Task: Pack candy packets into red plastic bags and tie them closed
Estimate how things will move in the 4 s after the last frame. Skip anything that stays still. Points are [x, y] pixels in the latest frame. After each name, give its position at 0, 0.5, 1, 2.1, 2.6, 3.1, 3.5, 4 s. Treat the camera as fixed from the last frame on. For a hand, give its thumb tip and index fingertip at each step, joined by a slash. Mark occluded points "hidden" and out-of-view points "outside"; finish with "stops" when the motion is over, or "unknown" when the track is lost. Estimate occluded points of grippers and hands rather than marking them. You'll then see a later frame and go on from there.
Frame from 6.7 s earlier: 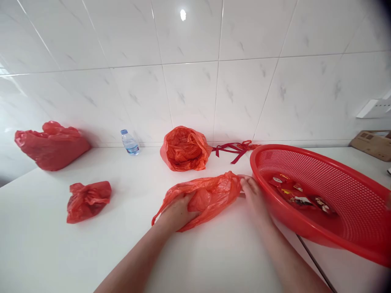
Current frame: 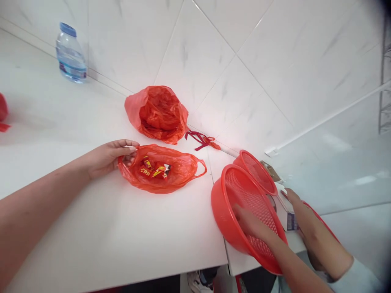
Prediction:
left hand: [137, 151]/[139, 146] [138, 150]/[140, 147] [137, 151]/[138, 147] [137, 152]/[139, 145] [135, 154]/[141, 145] [136, 151]/[137, 146] [137, 151]/[138, 147] [141, 168]/[135, 145]

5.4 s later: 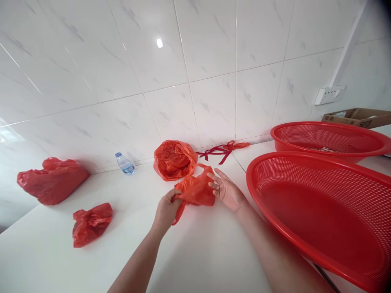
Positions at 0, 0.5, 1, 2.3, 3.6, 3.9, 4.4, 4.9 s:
red plastic bag: [195, 190] [199, 202] [185, 194] [198, 211] [204, 217] [204, 215] [206, 213] [207, 212]
left hand: [181, 198]/[183, 198] [202, 218]/[197, 210] [137, 179]/[138, 184] [189, 188]/[189, 188] [194, 198]/[200, 197] [191, 202]/[197, 197] [196, 196]/[199, 201] [195, 196]/[197, 201]
right hand: [221, 177]/[217, 169] [201, 195]/[199, 181] [223, 176]/[224, 179] [194, 198]/[200, 186] [203, 190]/[202, 192] [208, 183]/[202, 188] [209, 183]/[204, 187] [206, 197]/[205, 188]

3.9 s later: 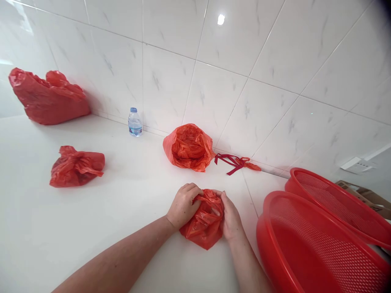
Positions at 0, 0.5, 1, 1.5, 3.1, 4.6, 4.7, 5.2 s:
red plastic bag: [204, 221] [206, 219] [206, 218] [210, 216] [142, 165] [42, 166] stops
red bag stuffed with plastic bags: [189, 147] [189, 147] [189, 147] [189, 147] [189, 147] [189, 147] [191, 149] [196, 151]
left hand: [194, 200]/[202, 198] [202, 197]/[202, 203] [202, 197]/[202, 202] [206, 203]/[206, 204] [126, 167]/[126, 161] [181, 156]/[190, 147] [179, 155]/[186, 150] [184, 166]/[191, 161]
right hand: [224, 191]/[212, 192] [225, 192]/[215, 192] [210, 202]/[212, 192] [218, 198]/[216, 193] [206, 201]/[205, 197] [206, 198]/[202, 198] [206, 197]/[202, 197] [203, 196]/[202, 188]

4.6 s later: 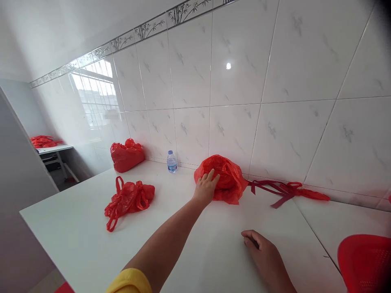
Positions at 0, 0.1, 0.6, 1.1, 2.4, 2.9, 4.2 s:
red plastic bag: hidden hidden hidden hidden [225, 207] [237, 223] [249, 231]
left hand: [211, 187]/[219, 177] [209, 186]/[215, 181] [215, 197]/[221, 192] [218, 209]/[224, 208] [208, 200]/[209, 189] [207, 217]/[216, 212] [219, 222]/[221, 220]
right hand: [247, 238]/[242, 238] [246, 237]/[242, 237] [242, 236]/[240, 224] [223, 210]/[232, 199] [241, 216]/[240, 215] [265, 226]/[270, 222] [281, 236]/[279, 223]

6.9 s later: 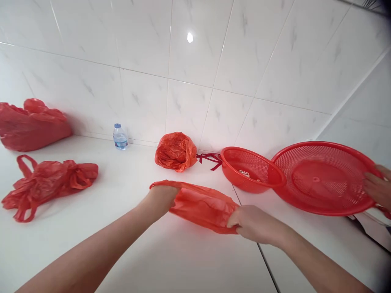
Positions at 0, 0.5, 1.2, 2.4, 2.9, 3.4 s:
red plastic bag: [200, 207] [192, 206] [201, 207] [183, 194] [195, 195] [195, 195]
red plastic colander basket: [252, 169] [252, 169] [253, 171] [293, 228] stops
red and white candy packets: [246, 174] [246, 174] [246, 174] [246, 174] [256, 199] [271, 235]
left hand: [175, 200]/[179, 196] [171, 213]/[191, 199] [174, 183]/[168, 175] [155, 173]/[157, 173] [166, 182]/[170, 184] [169, 188]/[173, 187]
right hand: [244, 227]/[243, 239] [204, 210]/[202, 205] [250, 183]/[247, 172] [299, 247]/[288, 227] unknown

